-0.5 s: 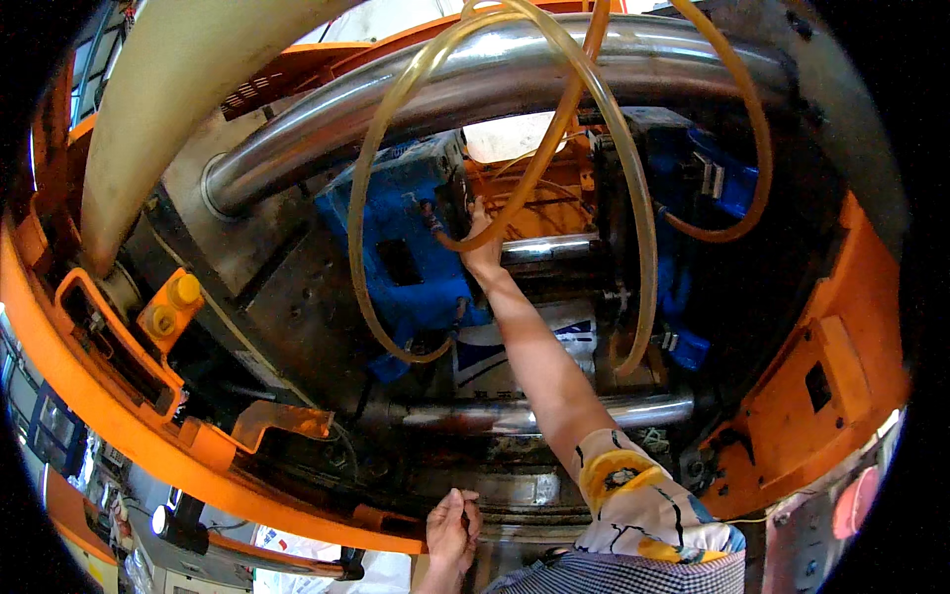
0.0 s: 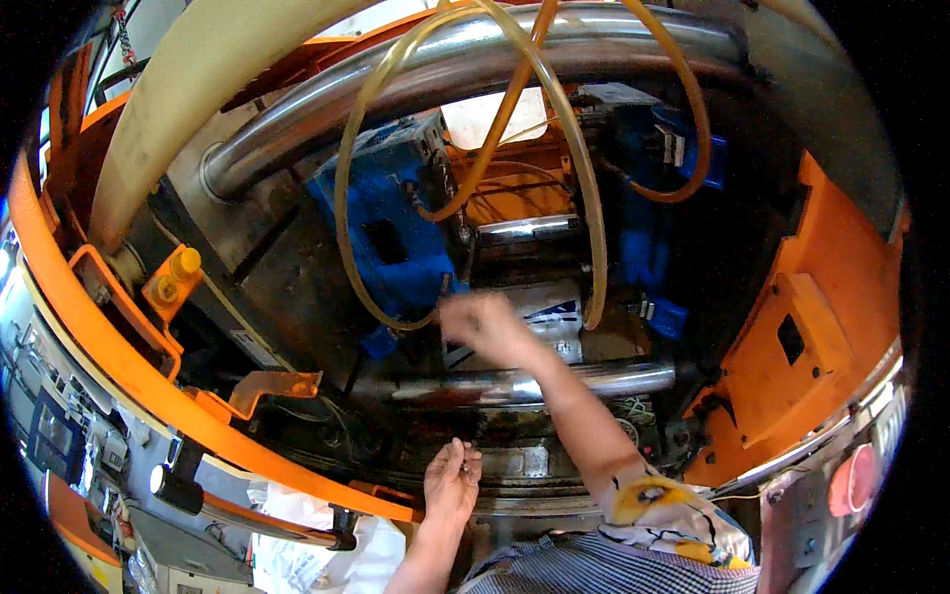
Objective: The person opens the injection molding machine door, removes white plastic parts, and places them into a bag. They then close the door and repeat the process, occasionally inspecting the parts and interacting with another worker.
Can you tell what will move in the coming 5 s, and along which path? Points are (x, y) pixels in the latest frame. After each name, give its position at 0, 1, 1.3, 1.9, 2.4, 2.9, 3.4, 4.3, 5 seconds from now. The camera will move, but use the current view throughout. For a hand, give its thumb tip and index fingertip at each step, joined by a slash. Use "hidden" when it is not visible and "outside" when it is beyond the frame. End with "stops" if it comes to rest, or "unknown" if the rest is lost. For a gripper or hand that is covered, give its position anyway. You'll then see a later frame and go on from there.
left hand: (452, 441)/(467, 446) (602, 417)/(612, 428) (550, 433)/(563, 434) (478, 489)/(498, 484) (484, 484)/(504, 480) (494, 494)/(504, 485) (496, 494)/(514, 492) (500, 496)/(516, 494) (506, 497)/(520, 494)
right hand: (462, 332)/(458, 318) (654, 445)/(652, 437) (550, 374)/(547, 365) (462, 164)/(466, 153) (463, 162)/(468, 149) (464, 184)/(471, 152) (466, 182)/(465, 158) (478, 209)/(474, 182) (489, 236)/(496, 209)

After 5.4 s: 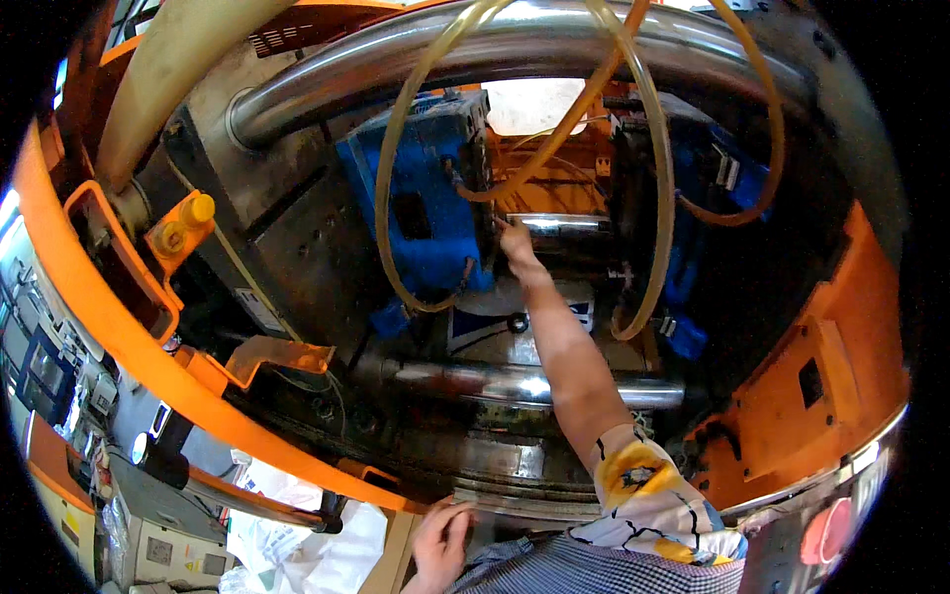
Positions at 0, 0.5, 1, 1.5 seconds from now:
orange sliding safety door with window and handle: (160, 389) (152, 316) (219, 344) (465, 399)
left hand: (464, 516)/(464, 503) (313, 492)/(313, 493) (372, 515)/(376, 527) (603, 564)/(587, 571)
right hand: (500, 229)/(505, 210) (471, 438)/(471, 432) (530, 582)/(539, 581) (501, 585)/(521, 582)

